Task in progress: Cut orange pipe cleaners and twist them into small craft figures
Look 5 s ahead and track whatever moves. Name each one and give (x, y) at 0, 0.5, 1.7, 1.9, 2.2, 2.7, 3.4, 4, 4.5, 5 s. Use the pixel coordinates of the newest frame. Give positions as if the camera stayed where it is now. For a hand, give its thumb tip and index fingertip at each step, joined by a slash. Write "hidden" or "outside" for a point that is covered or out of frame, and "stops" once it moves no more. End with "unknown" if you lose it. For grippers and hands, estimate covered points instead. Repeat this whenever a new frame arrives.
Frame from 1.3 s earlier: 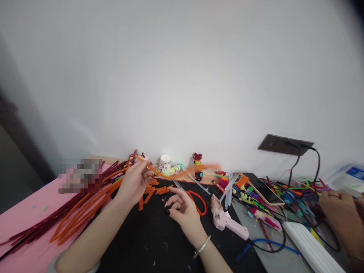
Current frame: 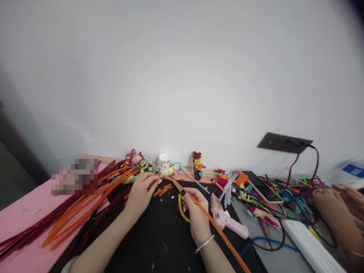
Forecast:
long orange pipe cleaner: (212, 218) (222, 214) (220, 223) (224, 224) (225, 223) (223, 221) (222, 220) (220, 216) (213, 203) (192, 189)
short orange pipe cleaner piece: (158, 180) (152, 229) stops
left hand: (158, 181)/(160, 182) (166, 183)/(165, 188) (172, 193)/(168, 201) (173, 194)/(170, 201) (173, 194)/(170, 202) (172, 193)/(170, 201) (173, 196)/(172, 203) (174, 194)/(171, 203) (173, 197)/(166, 207) (177, 227)/(169, 235)
right hand: (184, 191)/(184, 191) (185, 192)/(184, 188) (174, 201)/(174, 199) (174, 201)/(174, 200) (175, 201)/(174, 201) (175, 201)/(174, 201) (174, 202)/(173, 202) (173, 202)/(172, 201) (177, 195)/(178, 207) (172, 202)/(178, 218)

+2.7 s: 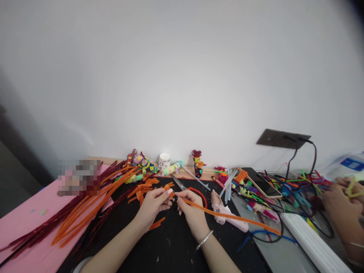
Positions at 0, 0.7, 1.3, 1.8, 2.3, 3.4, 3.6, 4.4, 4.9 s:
long orange pipe cleaner: (223, 215) (222, 214) (220, 211) (213, 199) (193, 186) (199, 183) (199, 185) (198, 183) (204, 190)
left hand: (174, 190)/(172, 198) (175, 193)/(173, 200) (175, 191)/(173, 200) (175, 194)/(169, 204) (180, 222)/(172, 230) (173, 199)/(158, 211) (177, 210)/(168, 215) (173, 203)/(169, 212) (174, 207)/(172, 213)
right hand: (176, 198)/(176, 198) (175, 199)/(175, 199) (175, 199)/(174, 198) (179, 193)/(179, 204) (174, 199)/(180, 214) (181, 191)/(187, 205) (178, 192)/(185, 207) (177, 192)/(182, 204) (180, 194)/(184, 205)

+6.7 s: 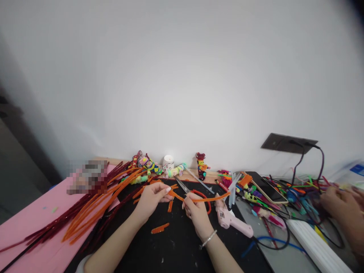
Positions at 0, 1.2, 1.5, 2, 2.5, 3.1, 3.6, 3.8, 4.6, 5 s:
long orange pipe cleaner: (195, 200) (192, 203) (199, 197) (189, 195) (196, 194) (197, 195) (192, 197) (191, 196) (187, 201) (188, 201)
left hand: (173, 188)/(170, 190) (175, 190)/(176, 195) (181, 201)/(172, 211) (183, 214)/(176, 223) (182, 207)/(176, 216) (179, 204)/(175, 217) (179, 201)/(179, 206) (180, 207)/(177, 214) (182, 215)/(176, 225) (178, 196)/(174, 207)
right hand: (184, 196)/(185, 207) (178, 199)/(178, 212) (186, 192)/(190, 205) (181, 199)/(185, 212) (186, 194)/(190, 208) (184, 195)/(186, 208) (183, 196)/(187, 209) (182, 198)/(186, 210) (183, 205)/(187, 210) (183, 198)/(187, 210)

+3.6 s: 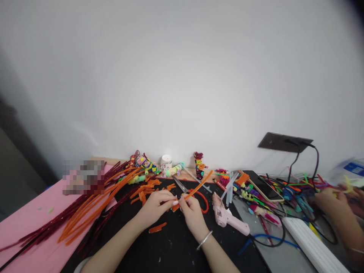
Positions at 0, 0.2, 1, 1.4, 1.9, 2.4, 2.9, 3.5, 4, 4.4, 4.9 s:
long orange pipe cleaner: (189, 196) (188, 195) (184, 200) (185, 200) (185, 201) (180, 198) (174, 196) (172, 193) (172, 198) (174, 205) (175, 202)
left hand: (177, 200)/(177, 205) (178, 206)/(174, 213) (179, 214)/(173, 224) (176, 195)/(171, 207) (178, 201)/(175, 198) (174, 192)/(170, 194) (174, 190)/(174, 197) (174, 191)/(175, 195) (177, 196)/(170, 205) (179, 215)/(173, 223) (180, 210)/(172, 215)
right hand: (180, 196)/(184, 208) (179, 197)/(183, 209) (180, 204)/(184, 209) (181, 197)/(184, 209) (179, 197)/(183, 209) (182, 195)/(182, 208) (180, 194)/(177, 204) (176, 198)/(176, 211) (177, 198)/(179, 210) (176, 199)/(177, 216) (178, 195)/(178, 208)

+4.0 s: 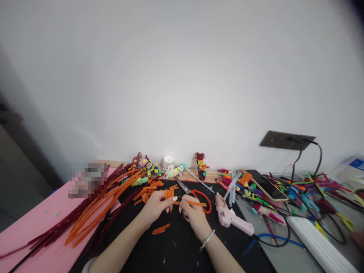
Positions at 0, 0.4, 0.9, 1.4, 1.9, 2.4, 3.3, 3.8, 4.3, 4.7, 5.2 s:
long orange pipe cleaner: (175, 199) (176, 206) (178, 203) (180, 197) (180, 197) (179, 203) (180, 204) (178, 207) (174, 205) stops
left hand: (179, 197)/(173, 206) (182, 216)/(176, 224) (182, 211)/(175, 216) (180, 203)/(174, 216) (179, 204)/(174, 215) (176, 199)/(178, 189) (178, 211)/(177, 213) (180, 211)/(173, 219) (178, 198)/(173, 203) (178, 200)/(179, 195) (175, 197)/(176, 194)

